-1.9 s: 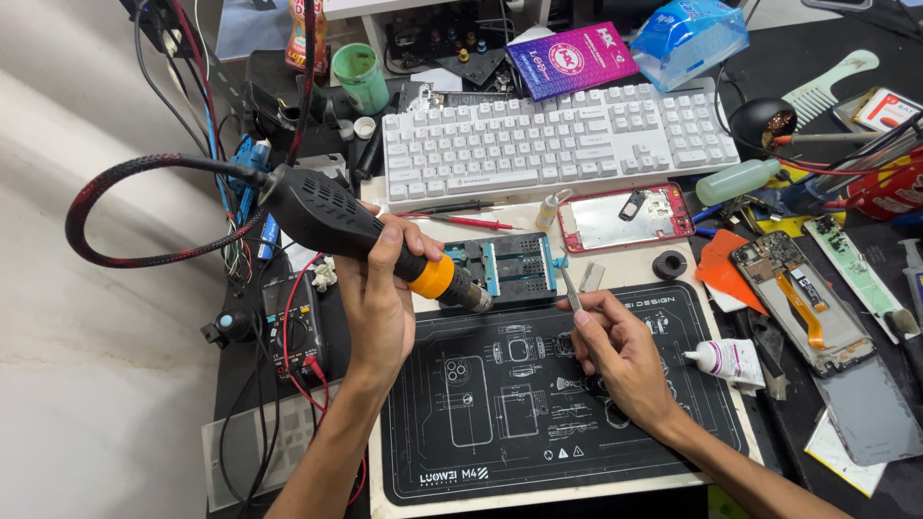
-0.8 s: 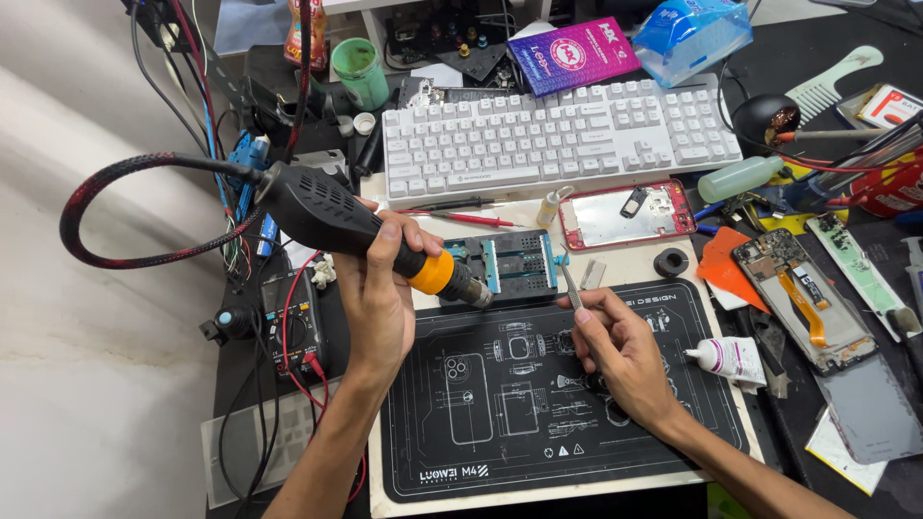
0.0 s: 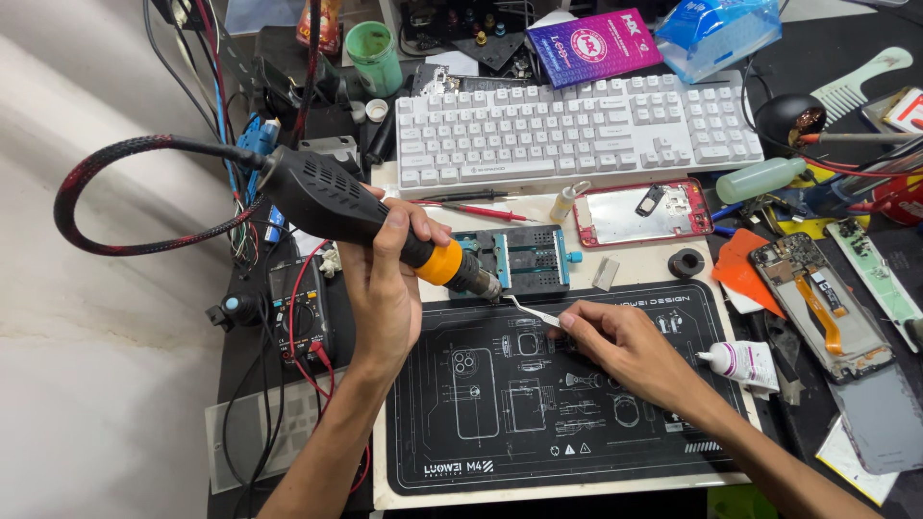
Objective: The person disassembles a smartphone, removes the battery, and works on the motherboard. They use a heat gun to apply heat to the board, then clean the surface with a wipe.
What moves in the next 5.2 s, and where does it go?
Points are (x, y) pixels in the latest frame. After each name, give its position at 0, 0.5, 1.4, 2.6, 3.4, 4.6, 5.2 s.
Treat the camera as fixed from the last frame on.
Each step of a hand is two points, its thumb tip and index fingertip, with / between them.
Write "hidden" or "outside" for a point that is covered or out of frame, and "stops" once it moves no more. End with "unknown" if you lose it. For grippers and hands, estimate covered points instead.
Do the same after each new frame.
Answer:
black and orange heat gun: (363, 216) (362, 218) (362, 217) (361, 217) (355, 216) (336, 219) (345, 217)
metal tweezers: (545, 317) (540, 318) (540, 317) (539, 317) (543, 314) (542, 298) (552, 292)
left hand: (398, 217)/(385, 196) (397, 218)/(385, 198) (398, 216)/(388, 196) (395, 214)/(383, 194) (389, 214)/(375, 194) (358, 204)/(340, 182) (373, 208)/(351, 183)
right hand: (563, 320)/(555, 344) (556, 322)/(549, 340) (557, 319)/(549, 342) (557, 318)/(549, 338) (560, 315)/(551, 337) (565, 331)/(555, 289) (568, 307)/(562, 312)

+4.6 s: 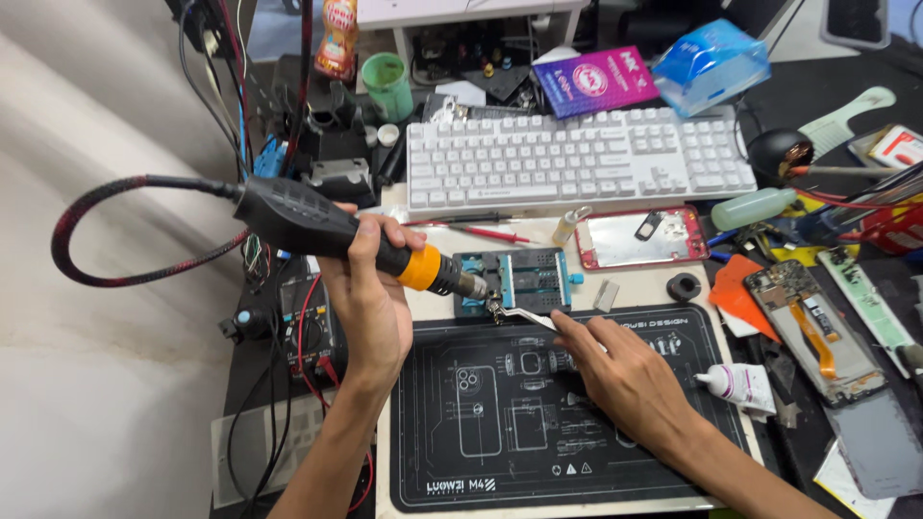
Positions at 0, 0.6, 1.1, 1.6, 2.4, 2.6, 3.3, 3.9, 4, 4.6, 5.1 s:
black and orange heat gun: (346, 239) (353, 238) (332, 203) (209, 47) (287, 74) (280, 83) stops
metal tweezers: (544, 320) (554, 313) (570, 321) (591, 326) (567, 321) (559, 317) (614, 321) (616, 338) (623, 351) (637, 375) (637, 375)
left hand: (369, 227)/(353, 205) (383, 230)/(363, 206) (378, 221)/(340, 184) (247, 62)/(187, 27) (317, 90)/(289, 61) (376, 148)/(306, 100) (584, 257)/(584, 219) (667, 269)/(682, 242) (682, 276)/(701, 250) (733, 317)/(753, 299) (697, 274)/(719, 255)
right hand: (566, 353)/(557, 311) (570, 329)/(563, 334) (580, 338)/(572, 337) (588, 333)/(577, 336) (581, 328)/(571, 326) (576, 327)/(569, 319) (637, 341)/(650, 329) (659, 366)/(676, 340) (674, 390)/(684, 360) (759, 384)/(756, 343) (710, 102)/(715, 75)

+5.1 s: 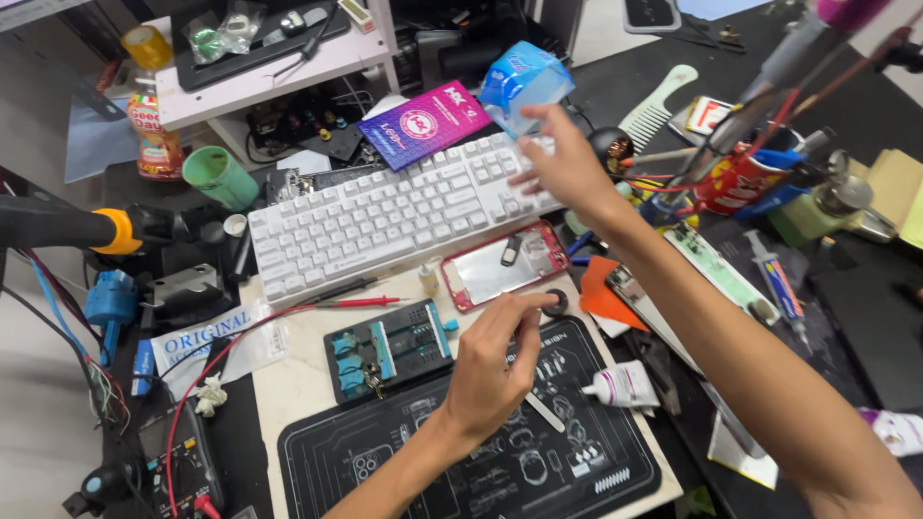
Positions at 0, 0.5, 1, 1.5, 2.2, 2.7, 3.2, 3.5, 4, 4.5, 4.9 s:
blue tissue pack: (525, 87) (525, 78) (558, 242) (541, 295) (543, 303) (544, 309) (553, 318) (554, 323) (551, 334) (550, 331) (557, 345)
left hand: (538, 320)/(550, 298) (521, 308)/(536, 283) (474, 289)/(468, 263) (489, 289)/(490, 260) (513, 315)/(497, 263) (522, 312)/(511, 272) (540, 320)/(529, 285) (545, 324)/(531, 284) (527, 307)/(526, 273) (515, 301)/(515, 273) (540, 314)/(542, 285)
right hand: (524, 141)/(526, 113) (535, 92)/(527, 78) (611, 246)/(604, 231) (587, 304)/(584, 287) (553, 367)/(550, 319) (551, 353)/(556, 314) (559, 355)/(563, 338) (568, 350)/(573, 345) (573, 367)/(579, 352) (604, 347)/(594, 292) (588, 375)/(570, 307)

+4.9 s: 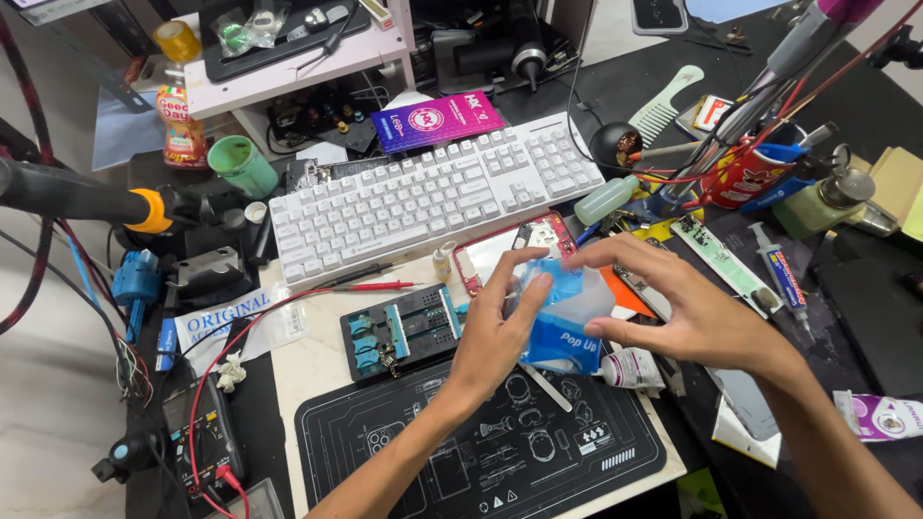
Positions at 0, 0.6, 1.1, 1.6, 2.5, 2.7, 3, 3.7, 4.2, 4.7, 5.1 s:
blue tissue pack: (562, 314) (569, 346) (476, 226) (430, 198) stops
white tissue sheet: hidden (647, 278) (811, 247) (673, 302) (635, 325) (656, 324) (637, 340) (618, 323) (618, 327) (622, 328) (629, 322)
left hand: (546, 280)/(548, 256) (567, 303)/(569, 281) (425, 202)/(426, 179) (398, 183)/(337, 148) (620, 325)/(615, 308) (626, 324)/(618, 309) (615, 345)/(599, 304) (576, 308)/(590, 301) (569, 313)/(589, 304) (569, 317)/(594, 315) (569, 337)/(598, 320)
right hand: (592, 335)/(574, 273) (678, 225)/(686, 218) (886, 170)/(854, 176) (684, 306)/(666, 263) (654, 348)/(653, 294) (643, 341)/(642, 317) (646, 333)/(641, 328) (663, 308)/(641, 304) (667, 319)/(646, 322) (687, 323)/(656, 330) (649, 321)/(648, 279)

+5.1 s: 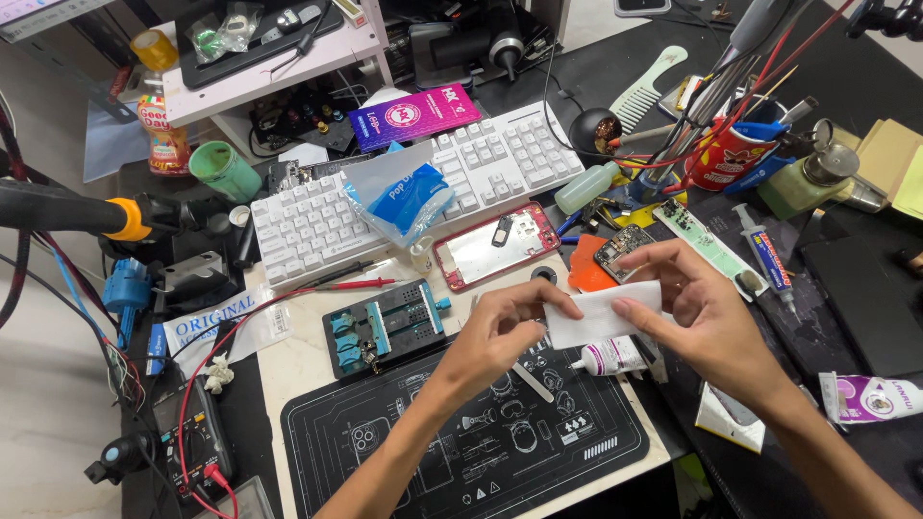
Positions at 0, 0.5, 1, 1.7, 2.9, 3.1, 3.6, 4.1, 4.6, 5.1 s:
white tissue sheet: (601, 314) (596, 333) (601, 300) (582, 299) (598, 291) (597, 294) (599, 328) (594, 335) (610, 331) (622, 326)
left hand: (542, 331)/(571, 314) (584, 333)/(586, 330) (574, 317)/(580, 305) (569, 315)/(583, 298) (586, 326)/(595, 295) (578, 318)/(591, 300) (583, 338)/(587, 330) (587, 339)/(581, 337) (593, 340)/(579, 330) (599, 329)/(590, 311)
right hand: (622, 312)/(621, 270) (604, 336)/(599, 281) (603, 317)/(596, 303) (607, 319)/(592, 307) (609, 314)/(600, 318) (606, 315)/(602, 302) (598, 348)/(593, 295) (603, 337)/(595, 327) (621, 319)/(615, 311) (615, 331)/(597, 310)

